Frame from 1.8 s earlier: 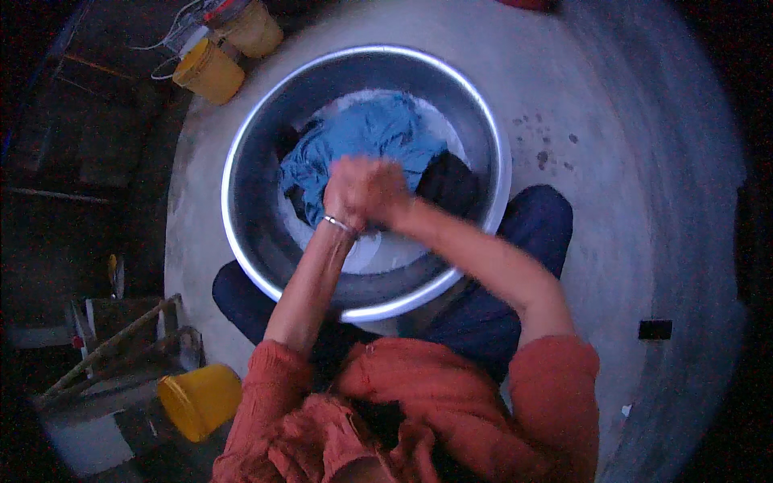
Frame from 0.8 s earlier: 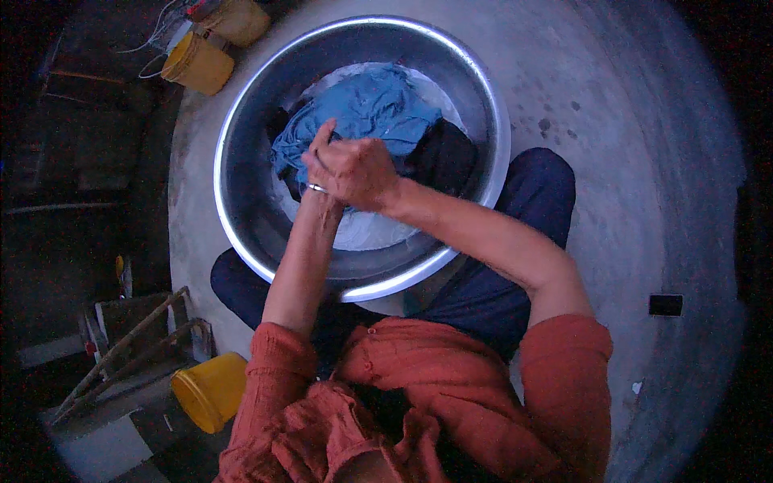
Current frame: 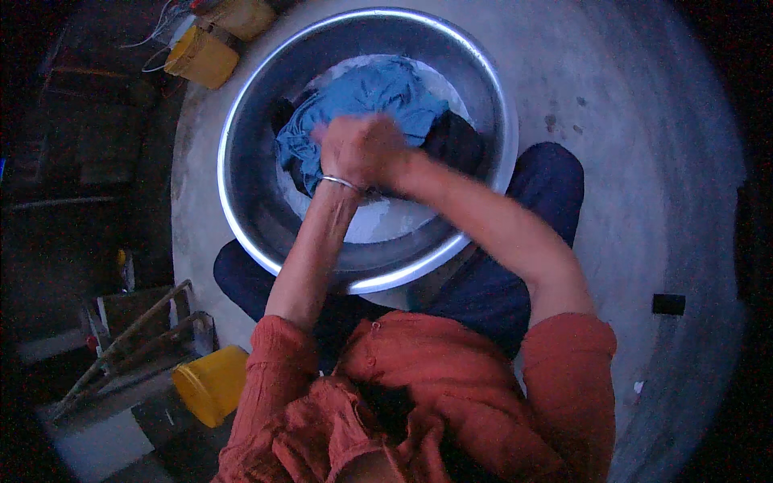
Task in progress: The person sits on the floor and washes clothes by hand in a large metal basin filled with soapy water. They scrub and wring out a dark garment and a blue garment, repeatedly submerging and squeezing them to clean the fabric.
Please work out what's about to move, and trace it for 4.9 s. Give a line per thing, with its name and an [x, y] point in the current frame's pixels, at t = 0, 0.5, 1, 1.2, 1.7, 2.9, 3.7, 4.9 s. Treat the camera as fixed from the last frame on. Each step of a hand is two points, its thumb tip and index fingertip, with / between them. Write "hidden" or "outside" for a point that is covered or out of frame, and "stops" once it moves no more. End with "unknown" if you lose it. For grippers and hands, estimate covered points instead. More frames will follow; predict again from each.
blue garment: [360, 109] [343, 129] [361, 107] [359, 121] [360, 116] [368, 186] [362, 229] [362, 229]
black garment: [453, 145] [453, 145] [453, 145] [453, 145] [453, 145] [369, 113] [383, 160] [381, 161]
left hand: [339, 127]/[353, 123] [373, 135]/[379, 135] [318, 113]/[332, 117] [352, 116]/[369, 123] [352, 129]/[370, 126] [359, 231]/[358, 225] [355, 151]/[356, 149] [342, 114]/[339, 116]
right hand: [326, 126]/[338, 126] [350, 109]/[367, 113] [334, 127]/[336, 116] [341, 132]/[345, 130] [323, 145]/[327, 141] [380, 104]/[405, 66] [365, 109]/[377, 97] [368, 103]/[382, 96]

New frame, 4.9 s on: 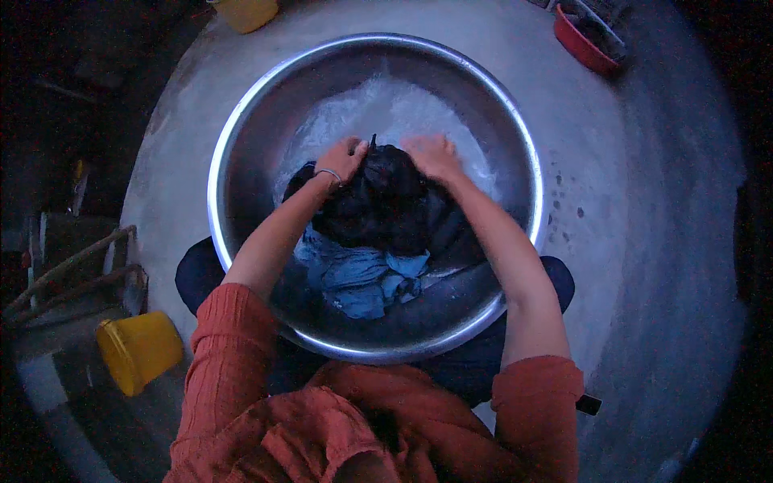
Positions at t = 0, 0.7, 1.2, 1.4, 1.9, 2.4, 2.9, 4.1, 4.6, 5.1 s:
black garment: [384, 205] [374, 232] [367, 253] [386, 251] [379, 231] [393, 254] [399, 231] [361, 238] [371, 229] [353, 241]
left hand: [366, 144]/[358, 140] [361, 179]/[360, 166] [345, 212]/[332, 227] [355, 252]/[342, 260] [359, 175]/[358, 168] [375, 249]/[373, 242] [413, 176]/[409, 170] [406, 214]/[394, 211] [410, 165]/[411, 152] [376, 208]/[368, 208]
right hand: [396, 144]/[409, 138] [363, 186]/[369, 173] [356, 222]/[367, 220] [360, 259]/[370, 257] [373, 167]/[384, 164] [381, 248]/[386, 247] [447, 168]/[458, 172] [402, 215]/[401, 217] [408, 180]/[412, 173] [386, 222]/[394, 218]

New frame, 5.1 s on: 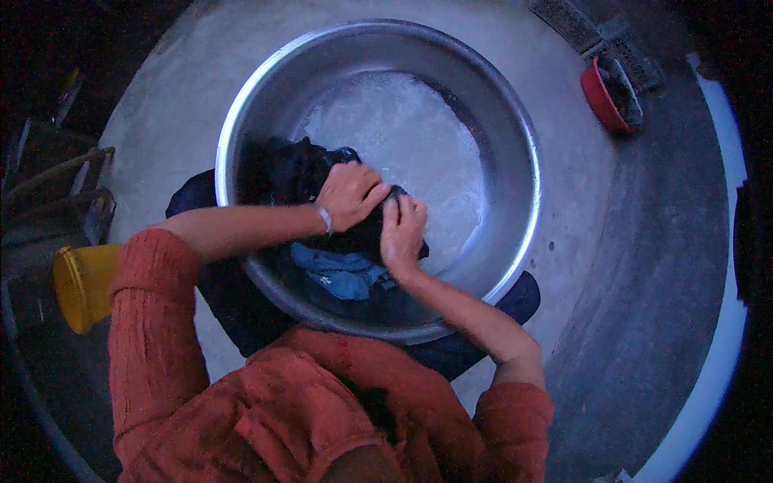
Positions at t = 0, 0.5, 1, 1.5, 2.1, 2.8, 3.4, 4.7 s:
blue garment: [341, 270] [341, 270] [341, 270] [341, 270] [341, 270] [343, 279] [352, 152] [388, 165]
black garment: [350, 211] [354, 204] [345, 213] [356, 209] [330, 223] [358, 202] [363, 228] [374, 256]
left hand: [384, 187]/[374, 184] [398, 138]/[394, 131] [377, 200]/[371, 197] [395, 144]/[384, 141] [365, 218]/[359, 221] [324, 211]/[291, 190] [378, 130]/[376, 106] [388, 131]/[370, 121]
right hand: [388, 202]/[395, 200] [394, 158]/[401, 155] [377, 212]/[382, 202] [392, 154]/[402, 145] [366, 230]/[371, 228] [414, 209]/[414, 204] [401, 201]/[399, 204] [404, 141]/[414, 140]

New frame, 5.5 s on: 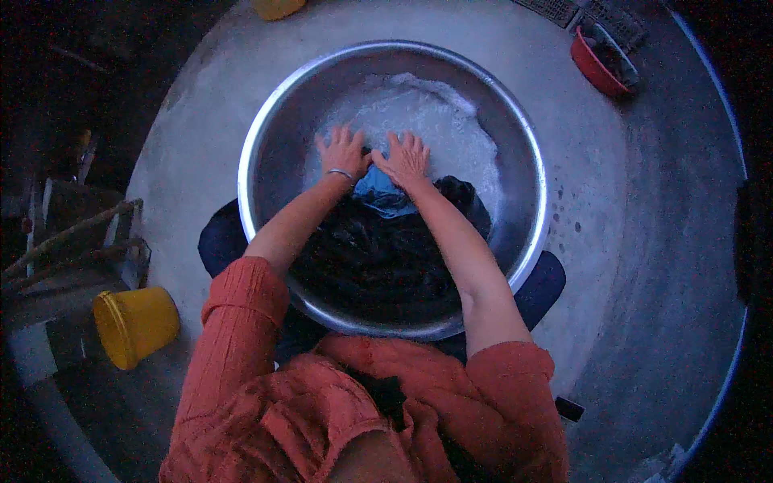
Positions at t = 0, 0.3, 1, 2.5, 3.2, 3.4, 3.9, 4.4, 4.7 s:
blue garment: [382, 190] [380, 225] [387, 195] [347, 190] [330, 189] [330, 189] [352, 189] [323, 201] [355, 188]
black garment: [380, 251] [380, 251] [380, 251] [367, 268] [379, 251] [380, 253] [377, 242] [374, 251] [379, 241]
left hand: [373, 149]/[360, 132] [360, 181]/[360, 194] [404, 149]/[400, 149] [377, 209]/[373, 207] [393, 213]/[385, 204] [383, 232]/[379, 225] [383, 161]/[372, 156] [375, 211]/[367, 216] [343, 151]/[327, 146]
right hand: [375, 154]/[391, 144] [370, 201]/[379, 195] [408, 151]/[427, 152] [375, 212]/[382, 218] [405, 209]/[413, 208] [395, 231]/[402, 223] [400, 162]/[404, 164] [381, 212]/[386, 210] [402, 165]/[414, 166]

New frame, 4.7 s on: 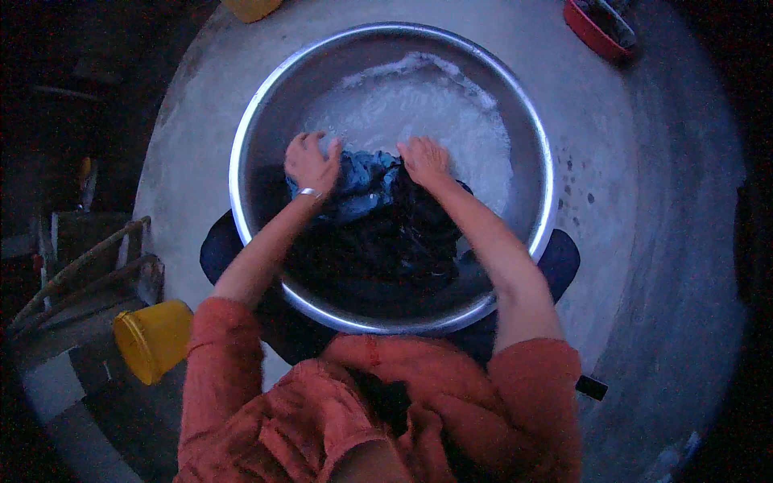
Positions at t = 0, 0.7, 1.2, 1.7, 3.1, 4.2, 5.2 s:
blue garment: [353, 184] [381, 167] [398, 227] [386, 186] [392, 235] [380, 218] [387, 206]
black garment: [380, 239] [368, 246] [344, 245] [375, 243] [376, 272] [384, 264] [377, 263]
left hand: [335, 147]/[319, 144] [352, 114]/[343, 111] [380, 218]/[374, 215] [381, 148]/[371, 145] [391, 192]/[387, 194] [394, 170]/[388, 171] [401, 154]/[396, 153]
right hand: [399, 153]/[413, 153] [421, 126]/[432, 129] [383, 224]/[387, 214] [390, 160]/[395, 149] [389, 211]/[392, 205] [394, 192]/[403, 189] [404, 175]/[411, 174]

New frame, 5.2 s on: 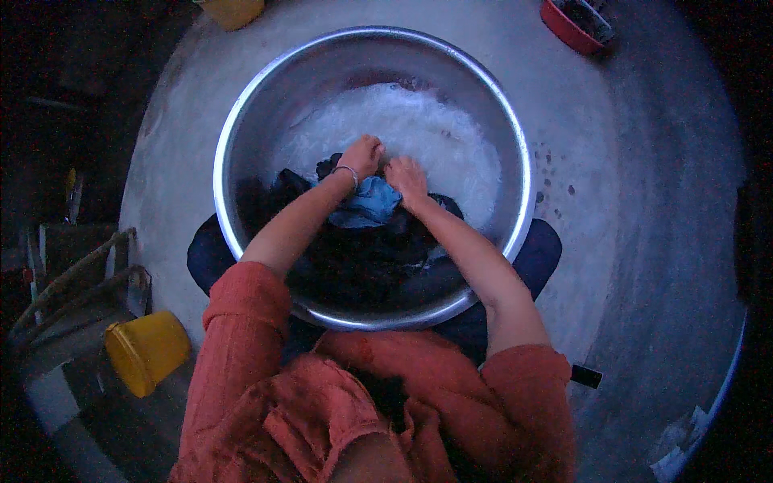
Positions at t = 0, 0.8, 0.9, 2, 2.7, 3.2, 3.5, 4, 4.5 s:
blue garment: [368, 202] [364, 109] [371, 111] [355, 170] [366, 197] [370, 190] [361, 218] [362, 192] [358, 218]
left hand: [381, 152]/[376, 151] [327, 134]/[336, 122] [319, 124]/[327, 115] [347, 129]/[338, 114] [365, 195]/[354, 195] [370, 145]/[367, 148] [360, 211]/[354, 214] [341, 156]/[327, 149] [344, 182]/[339, 194]
right hand: [384, 172]/[391, 171] [424, 23]/[428, 21] [445, 21]/[448, 21] [362, 197]/[357, 185] [373, 194]/[374, 182] [373, 151]/[378, 150] [364, 224]/[369, 217] [358, 171]/[362, 169] [351, 194]/[355, 194]

